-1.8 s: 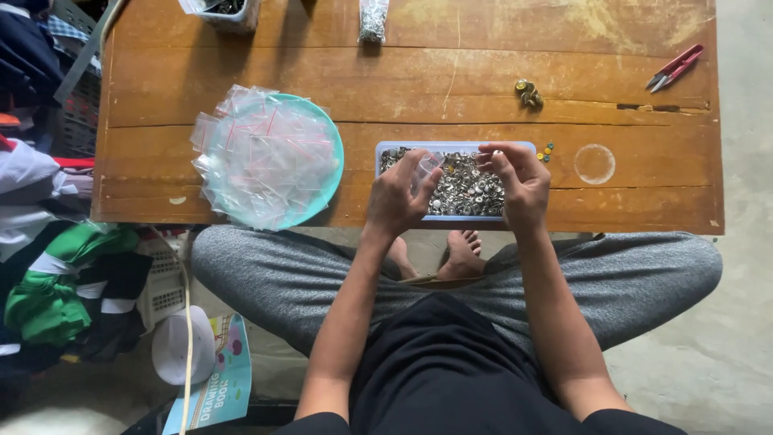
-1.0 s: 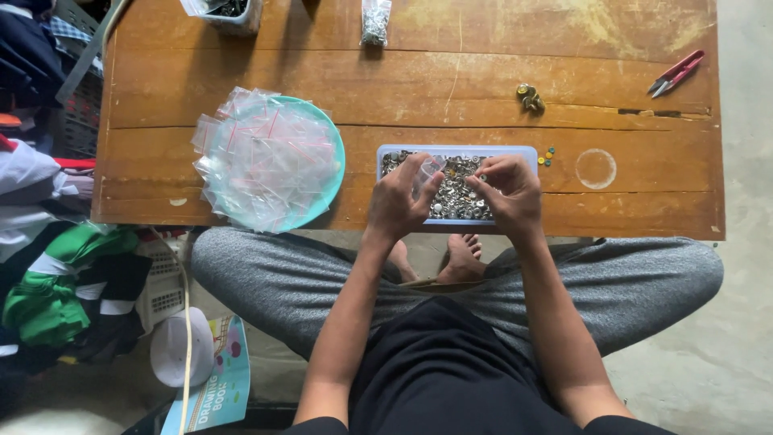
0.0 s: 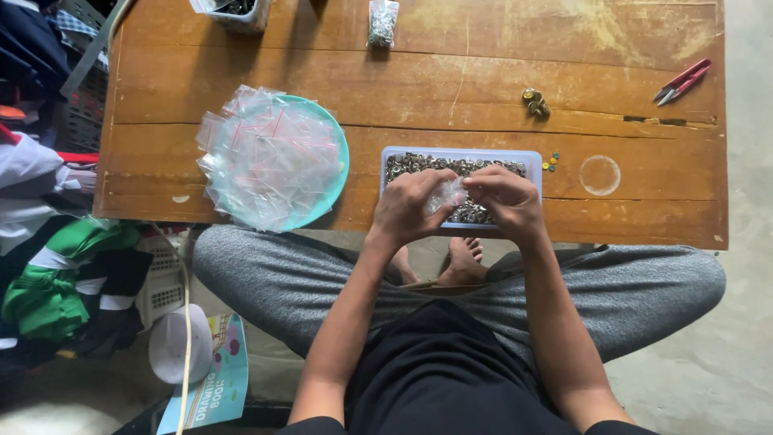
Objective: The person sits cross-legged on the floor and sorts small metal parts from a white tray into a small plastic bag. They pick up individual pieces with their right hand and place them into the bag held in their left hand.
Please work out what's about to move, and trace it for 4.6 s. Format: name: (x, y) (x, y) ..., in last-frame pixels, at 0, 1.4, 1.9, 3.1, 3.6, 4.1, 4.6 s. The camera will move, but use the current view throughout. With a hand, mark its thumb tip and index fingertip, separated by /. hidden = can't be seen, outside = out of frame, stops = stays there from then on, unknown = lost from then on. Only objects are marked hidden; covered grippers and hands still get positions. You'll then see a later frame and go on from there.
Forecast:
small clear plastic bag: (444, 196) (433, 176) (434, 178) (434, 183) stops
left hand: (459, 201)/(456, 176) (447, 180)/(439, 166) (449, 183)/(441, 171) stops
right hand: (466, 192)/(464, 181) (459, 184)/(456, 183) (529, 171)/(524, 170) (564, 179)/(565, 176) (566, 191)/(565, 174) (474, 211)/(469, 203) (469, 213)/(468, 205)

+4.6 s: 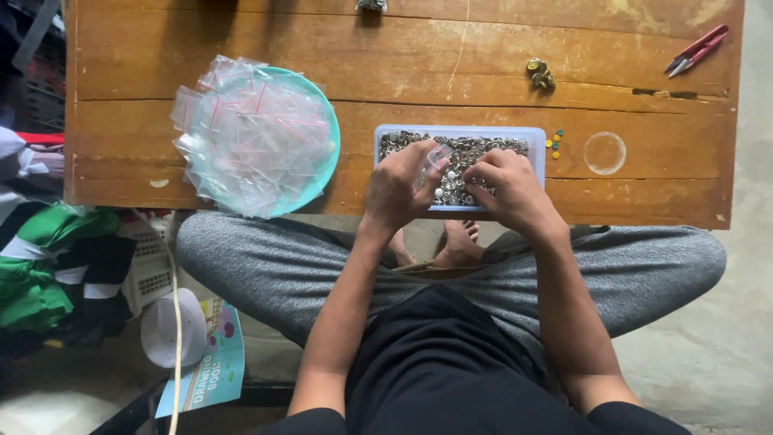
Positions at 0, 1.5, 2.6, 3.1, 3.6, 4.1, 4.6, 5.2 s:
right hand: (468, 190)/(468, 182) (492, 180)/(501, 146) (492, 167)/(481, 154) (491, 167)/(484, 152) (503, 153)/(490, 140) (485, 158)/(478, 136) (457, 167)/(456, 149) (458, 160)/(450, 151)

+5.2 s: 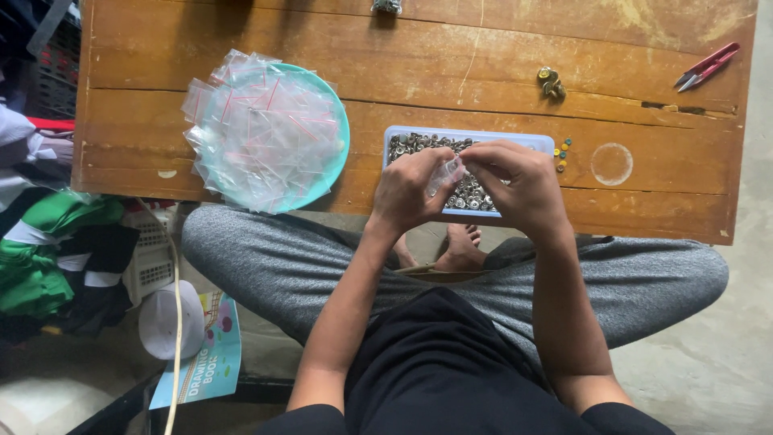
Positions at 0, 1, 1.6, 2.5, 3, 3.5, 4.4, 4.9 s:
right hand: (470, 163)/(462, 154) (485, 178)/(473, 159) (503, 167)/(484, 152) (484, 171)/(478, 157) (485, 170)/(480, 155) (501, 158)/(492, 156) (494, 164)/(493, 160) (515, 155)/(510, 147)

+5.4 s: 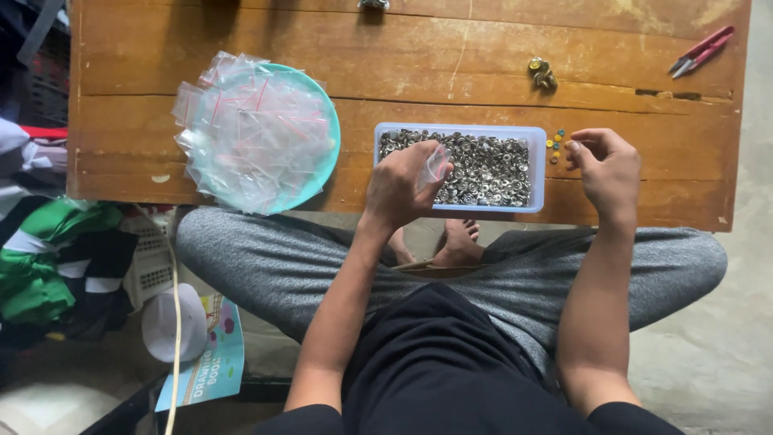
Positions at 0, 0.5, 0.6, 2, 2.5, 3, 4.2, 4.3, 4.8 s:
left hand: (448, 167)/(439, 151) (448, 168)/(439, 152) (449, 168)/(440, 152) (450, 169)/(440, 147) (450, 167)/(440, 147) (450, 175)/(443, 155) (444, 180)/(430, 148) (445, 176)/(428, 146) (460, 189)/(434, 141)
right hand: (570, 143)/(571, 139) (581, 145)/(571, 139) (588, 140)/(576, 134) (479, 161)/(471, 151) (491, 154)/(484, 143) (470, 172)/(464, 158) (478, 199)/(479, 154) (470, 202)/(467, 153) (487, 170)/(476, 155)

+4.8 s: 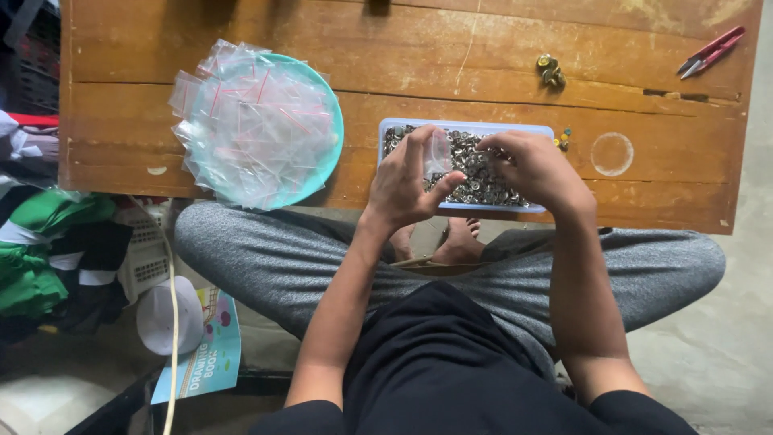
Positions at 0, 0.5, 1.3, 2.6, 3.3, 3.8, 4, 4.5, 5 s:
small clear plastic bag: (437, 151) (441, 163) (439, 170) (462, 158) (465, 157) (436, 161) (436, 154) stops
left hand: (465, 181)/(438, 131) (462, 171)/(444, 145) (456, 174)/(449, 154) (456, 175)/(449, 166) (468, 181)/(466, 174) (467, 177)/(457, 140) stops
right hand: (491, 163)/(479, 146) (492, 161)/(482, 144) (451, 169)/(446, 154) (478, 160)/(469, 159) (477, 157)/(477, 158) (464, 176)/(447, 154) (490, 162)/(469, 114) (467, 192)/(465, 185) (477, 181)/(478, 171)

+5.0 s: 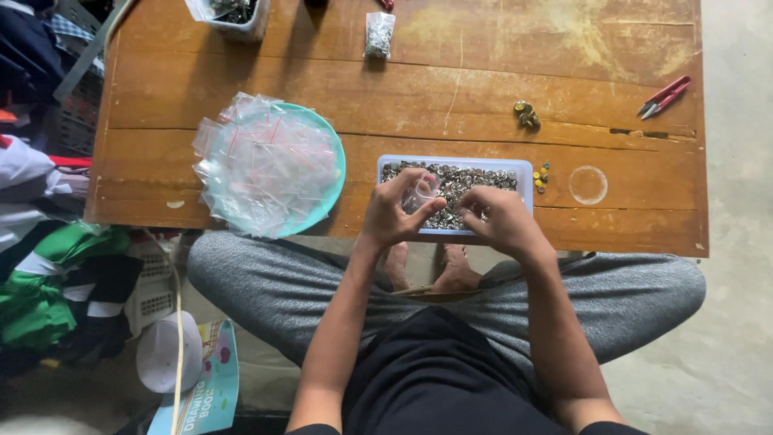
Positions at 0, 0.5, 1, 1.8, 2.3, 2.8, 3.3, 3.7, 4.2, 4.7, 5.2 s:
small clear plastic bag: (423, 190) (422, 190) (422, 187) (426, 185) (426, 185) (425, 187) (425, 187) (427, 188) (427, 190) (426, 192) (436, 203)
left hand: (448, 204)/(436, 181) (448, 204)/(433, 182) (447, 199)/(432, 179) (451, 196)/(435, 179) (450, 196)/(434, 180) (451, 197)/(436, 179) (450, 198)/(436, 180) (449, 199)/(436, 181) (452, 202)/(438, 182) (452, 203)/(437, 183) (456, 218)/(444, 192)
right hand: (461, 215)/(462, 206) (590, 183)/(594, 183) (560, 184)/(560, 186) (452, 192)/(452, 178) (464, 184)/(463, 177) (470, 185)/(466, 182) (470, 188)/(471, 188) (467, 182)/(464, 178) (467, 182)/(466, 175) (473, 182)/(471, 181) (457, 192)/(454, 184)

